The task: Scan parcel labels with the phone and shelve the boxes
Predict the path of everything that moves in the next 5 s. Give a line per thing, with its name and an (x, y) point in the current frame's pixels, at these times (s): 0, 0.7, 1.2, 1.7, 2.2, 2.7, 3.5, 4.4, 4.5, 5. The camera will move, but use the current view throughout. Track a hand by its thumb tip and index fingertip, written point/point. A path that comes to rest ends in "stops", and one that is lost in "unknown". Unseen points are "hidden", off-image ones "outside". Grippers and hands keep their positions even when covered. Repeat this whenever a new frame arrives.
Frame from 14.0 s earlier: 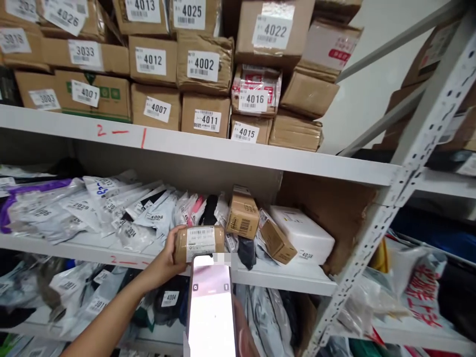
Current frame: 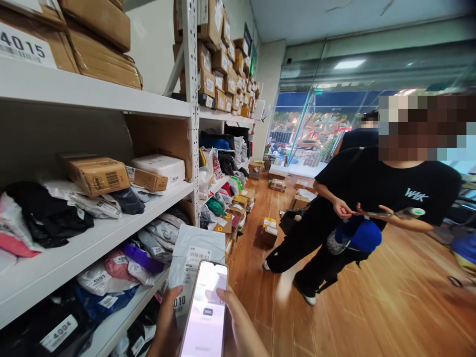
smartphone: (206, 312) (230, 328) (328, 306) (394, 296) (407, 309) (361, 303) (336, 309) (318, 291) (317, 289) (311, 283)
pale blue-grey mailer bag labelled 010: hidden (209, 281) (279, 255) (340, 233) (388, 236) (388, 236) hidden hidden hidden hidden
right hand: (219, 284)/(207, 275) (249, 281)/(224, 291) (345, 283)/(319, 278) (410, 272)/(377, 269) (418, 280)/(392, 284) (387, 292)/(350, 276) (355, 322)/(332, 284) (336, 291)/(317, 271) (334, 272)/(317, 269) (327, 261)/(309, 268)

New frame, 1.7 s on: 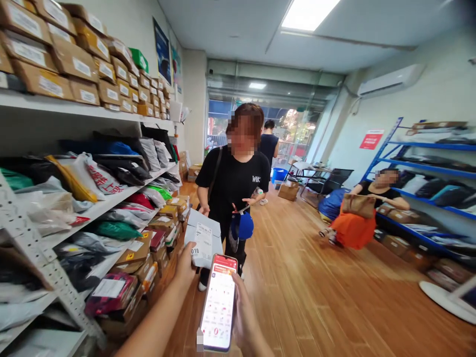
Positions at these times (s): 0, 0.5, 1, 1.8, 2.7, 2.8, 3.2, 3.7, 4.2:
smartphone: (219, 303) (233, 309) (183, 332) outside (123, 351) (121, 349) (122, 339) stops
pale blue-grey mailer bag labelled 010: (203, 240) (239, 231) (239, 231) hidden hidden hidden hidden hidden hidden
left hand: (196, 243)/(196, 240) (219, 259)/(232, 272) (169, 354)/(170, 308) outside/(121, 334) outside/(123, 318) outside/(122, 319) outside/(123, 310) outside/(125, 308) outside/(118, 312)
right hand: (232, 270)/(220, 272) (246, 270)/(233, 281) (197, 311)/(184, 297) outside/(139, 332) (128, 349)/(132, 317) (133, 318)/(131, 315) (142, 299)/(131, 314) (134, 304)/(129, 312) (127, 321)/(127, 313)

